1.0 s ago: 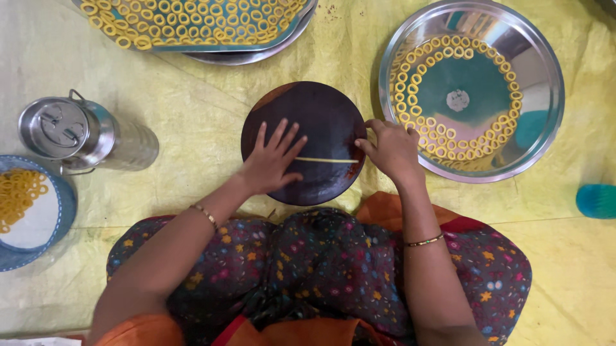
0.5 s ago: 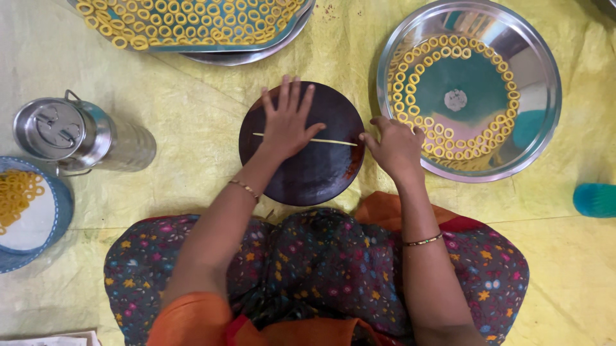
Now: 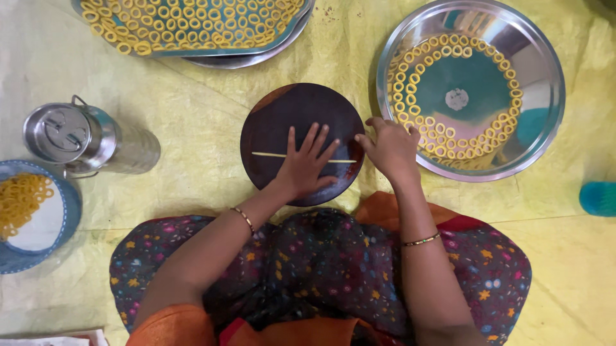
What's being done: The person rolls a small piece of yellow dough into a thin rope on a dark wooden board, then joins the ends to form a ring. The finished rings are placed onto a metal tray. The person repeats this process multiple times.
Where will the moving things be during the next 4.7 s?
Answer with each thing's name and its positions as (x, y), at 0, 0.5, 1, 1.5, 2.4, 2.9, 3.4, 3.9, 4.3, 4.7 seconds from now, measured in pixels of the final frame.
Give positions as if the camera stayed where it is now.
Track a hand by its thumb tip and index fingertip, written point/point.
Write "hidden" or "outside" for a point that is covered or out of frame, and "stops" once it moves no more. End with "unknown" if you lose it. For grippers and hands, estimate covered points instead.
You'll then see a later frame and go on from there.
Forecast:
yellow dough piece: (304, 158) (307, 135) (307, 160) (308, 149) (293, 152) (298, 148) (305, 146) (316, 140) (323, 141) (325, 140)
left hand: (336, 181)/(336, 140) (343, 123)/(333, 84) (344, 178)/(344, 138) (294, 147)/(290, 143) (250, 147)/(240, 141) (295, 145)/(290, 137) (310, 149)/(310, 144) (314, 139)/(318, 144) (322, 145)/(326, 141) (320, 143)/(324, 141)
right hand: (357, 137)/(370, 123) (360, 135)/(372, 122) (357, 136)/(370, 121) (364, 135)/(370, 125) (347, 156)/(348, 145) (348, 148)/(349, 142) (342, 142)/(342, 135) (341, 141)/(341, 130) (331, 142)/(332, 130) (333, 137)/(341, 124)

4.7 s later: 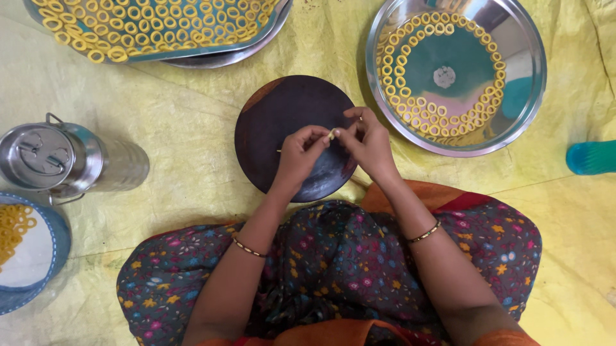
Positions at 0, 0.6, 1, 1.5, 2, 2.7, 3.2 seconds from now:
yellow dough piece: (332, 135) (328, 141) (336, 136) (332, 145) (330, 143) (329, 144) (318, 134)
left hand: (327, 138)/(331, 135) (321, 139)/(325, 141) (322, 138)/(323, 139) (327, 142)/(329, 128) (326, 143)/(325, 140) (323, 142)/(328, 142) (310, 134)/(317, 133)
right hand: (341, 130)/(347, 116) (330, 145)/(326, 134) (340, 136)/(338, 130) (337, 140)/(334, 123) (337, 144)/(335, 122) (341, 134)/(339, 117) (343, 130)/(342, 118)

